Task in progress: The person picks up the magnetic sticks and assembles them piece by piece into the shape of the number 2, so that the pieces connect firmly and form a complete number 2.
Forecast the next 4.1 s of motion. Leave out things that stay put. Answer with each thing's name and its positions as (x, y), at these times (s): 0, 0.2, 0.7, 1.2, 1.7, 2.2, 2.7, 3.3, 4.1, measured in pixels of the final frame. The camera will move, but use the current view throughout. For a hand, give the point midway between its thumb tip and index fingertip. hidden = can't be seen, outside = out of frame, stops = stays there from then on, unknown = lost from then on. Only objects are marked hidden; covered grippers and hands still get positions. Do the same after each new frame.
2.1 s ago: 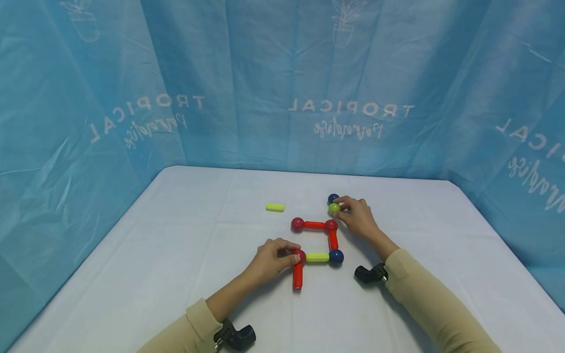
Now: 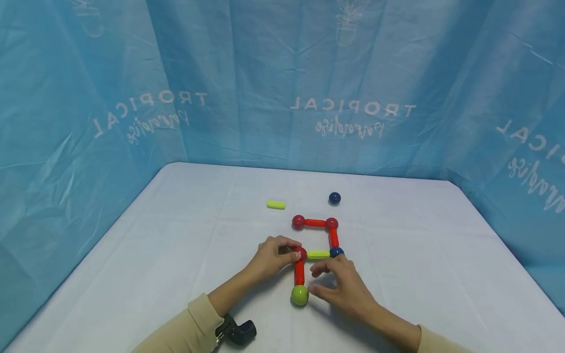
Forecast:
red and yellow magnetic stick-and-ball assembly: (318, 254) (317, 255) (317, 254) (309, 251) (307, 251) (315, 254) stops
yellow-green magnetic stick: (276, 205) (276, 205) (276, 205) (275, 204) (275, 204) (282, 200) (327, 258) (324, 291) (321, 292)
left hand: (294, 251) (294, 251) (294, 251) (293, 250) (292, 250) (292, 250) (293, 248) (293, 247) (289, 277)
right hand: (303, 278) (304, 237) (282, 201) (275, 201) (274, 204) (282, 202) (324, 258) (322, 290) (319, 291)

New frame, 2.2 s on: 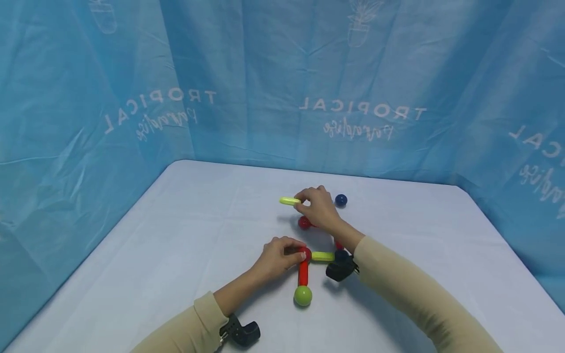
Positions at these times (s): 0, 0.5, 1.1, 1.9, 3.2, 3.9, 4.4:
yellow-green magnetic stick: (290, 201) (335, 260) (331, 293) (328, 294) stops
dark blue magnetic ball: (341, 200) (341, 200) (341, 200) (341, 200) (342, 200) (348, 201) (364, 264)
left hand: (299, 251) (300, 249) (300, 248) (296, 278) (299, 289) stops
right hand: (289, 203) (331, 260) (329, 292) (326, 293) (340, 196) (341, 201) (356, 262)

